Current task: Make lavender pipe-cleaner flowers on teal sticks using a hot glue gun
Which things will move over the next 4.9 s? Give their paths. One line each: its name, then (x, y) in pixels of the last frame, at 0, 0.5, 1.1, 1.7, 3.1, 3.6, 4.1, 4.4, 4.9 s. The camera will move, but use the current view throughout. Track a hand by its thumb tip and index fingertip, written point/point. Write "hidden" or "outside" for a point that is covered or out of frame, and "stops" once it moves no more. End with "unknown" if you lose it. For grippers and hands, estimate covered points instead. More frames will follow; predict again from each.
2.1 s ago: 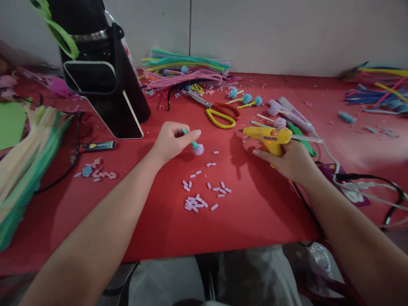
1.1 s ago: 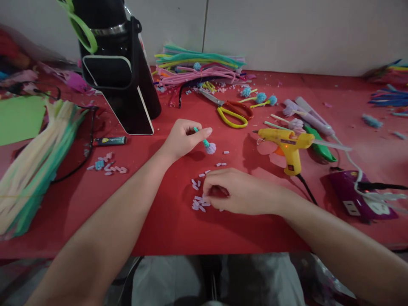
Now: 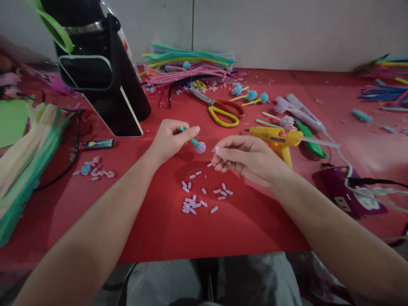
lavender pipe-cleaner flower on teal stick: (197, 144) (197, 145) (197, 145) (199, 149) (200, 157) (200, 157) (207, 145) (209, 145) (211, 147)
short lavender pipe-cleaner piece: (217, 150) (218, 151) (214, 152) (213, 142) (207, 160) (207, 160) hidden hidden hidden
left hand: (161, 123)/(141, 139) (161, 123)/(141, 139) (161, 124)/(141, 140) (168, 128)/(144, 143) (171, 137)/(149, 148) (173, 136)/(148, 146) (171, 127)/(151, 144) (172, 129)/(151, 145) (175, 132)/(154, 149)
right hand: (176, 146)/(177, 147) (177, 147)/(181, 148) (174, 149)/(175, 147) (181, 141)/(169, 141) (175, 154)/(170, 161) (179, 152)/(171, 159) (176, 142)/(176, 137) (174, 144)/(177, 140) (171, 146)/(176, 141)

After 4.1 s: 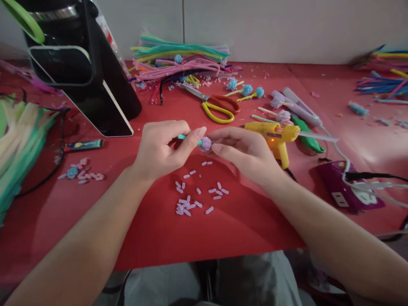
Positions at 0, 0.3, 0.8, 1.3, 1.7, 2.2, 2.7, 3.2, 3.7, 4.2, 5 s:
lavender pipe-cleaner flower on teal stick: (201, 143) (203, 143) (205, 145) (205, 145) (204, 144) (204, 143) (194, 141) (191, 144) (186, 145) stops
yellow hot glue gun: (274, 135) (274, 135) (274, 135) (274, 135) (274, 135) (274, 135) (274, 135) (274, 135) (239, 148) (229, 150) (230, 151)
left hand: (163, 125)/(142, 143) (164, 126)/(143, 145) (167, 130)/(146, 148) (166, 130)/(143, 149) (163, 127)/(141, 146) (162, 127)/(141, 145) (153, 118)/(126, 137) (151, 121)/(127, 136) (152, 123)/(124, 134) (156, 124)/(128, 136) (156, 123)/(129, 138)
right hand: (169, 141)/(169, 135) (166, 143)/(170, 138) (163, 145)/(169, 139) (165, 143)/(169, 140) (163, 142)/(169, 139) (166, 139)/(171, 138) (177, 141)/(179, 148) unknown

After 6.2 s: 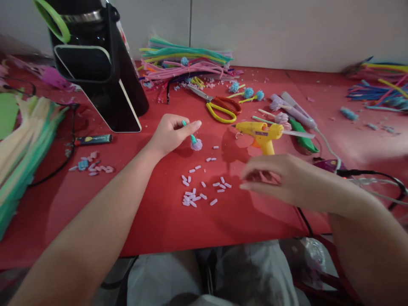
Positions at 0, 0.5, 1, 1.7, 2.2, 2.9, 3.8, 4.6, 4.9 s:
lavender pipe-cleaner flower on teal stick: (194, 140) (191, 140) (192, 139) (193, 138) (193, 138) (193, 138) (193, 139) (199, 149) (200, 151)
short lavender pipe-cleaner piece: (203, 196) (200, 194) (200, 186) (208, 152) (215, 151) (210, 150) (213, 146) (215, 139) (209, 144)
left hand: (164, 118)/(139, 133) (163, 116)/(138, 133) (164, 117)/(138, 133) (163, 117)/(139, 133) (164, 116)/(139, 134) (164, 115)/(138, 134) (162, 117)/(139, 134) (171, 126)/(141, 138) (173, 127)/(144, 139)
right hand: (203, 180)/(206, 181) (166, 188)/(164, 187) (164, 182)/(167, 184) (169, 150)/(175, 150) (176, 147)/(165, 145) (170, 147)/(167, 147) (176, 145)/(178, 148) (179, 136)/(182, 139) (180, 139)/(175, 144)

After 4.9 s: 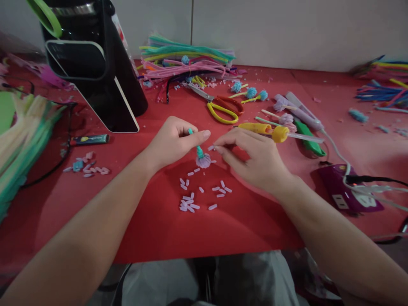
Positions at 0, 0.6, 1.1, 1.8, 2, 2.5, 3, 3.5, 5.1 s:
lavender pipe-cleaner flower on teal stick: (201, 155) (201, 156) (200, 154) (206, 143) (206, 144) (207, 146) (207, 145) (211, 149) (191, 141)
short lavender pipe-cleaner piece: (211, 148) (208, 156) (207, 155) hidden hidden hidden hidden hidden hidden
left hand: (172, 129)/(141, 141) (173, 131)/(140, 141) (171, 127)/(141, 142) (171, 118)/(140, 140) (171, 119)/(142, 141) (174, 125)/(148, 143) (173, 124)/(148, 141) (176, 131)/(153, 147) (160, 117)/(129, 132)
right hand: (180, 141)/(175, 147) (180, 151)/(171, 158) (178, 154)/(168, 162) (178, 143)/(178, 146) (181, 143)/(177, 147) (183, 143)/(179, 149) (178, 146)/(175, 136) (171, 148)/(170, 145) (204, 139)/(205, 139)

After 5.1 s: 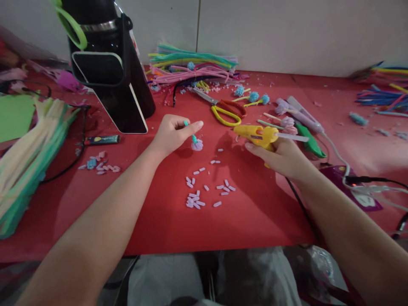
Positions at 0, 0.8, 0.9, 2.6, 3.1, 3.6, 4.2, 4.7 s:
yellow hot glue gun: (259, 136) (234, 143) (234, 143) (273, 135) (266, 131) stops
right hand: (207, 139)/(207, 140) (181, 148)/(189, 157) (181, 148)/(189, 157) (219, 152)/(241, 154) (168, 181)/(168, 178) (157, 194)/(154, 197) (167, 182)/(159, 188) (158, 184)/(158, 186)

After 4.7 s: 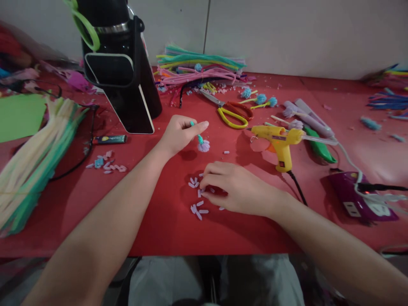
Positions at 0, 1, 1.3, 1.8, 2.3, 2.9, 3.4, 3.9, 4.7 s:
lavender pipe-cleaner flower on teal stick: (201, 142) (203, 142) (204, 142) (209, 146) (212, 147) (207, 138) (217, 142) (219, 143) (217, 139)
short lavender pipe-cleaner piece: (200, 193) (226, 152) (231, 147) (240, 138) (230, 143) (231, 142) (226, 142) hidden hidden
left hand: (172, 118)/(145, 133) (172, 118)/(148, 134) (172, 118)/(148, 134) (178, 122)/(152, 136) (181, 122)/(154, 136) (178, 107)/(148, 130) (178, 112)/(149, 134) (181, 113)/(151, 136) (178, 109)/(155, 138)
right hand: (164, 186)/(164, 188) (187, 146)/(185, 148) (194, 141)/(190, 145) (201, 130)/(198, 132) (194, 138)/(187, 137) (194, 134)/(195, 141) (185, 129)/(188, 141) (184, 129)/(185, 140) (188, 131)/(187, 131)

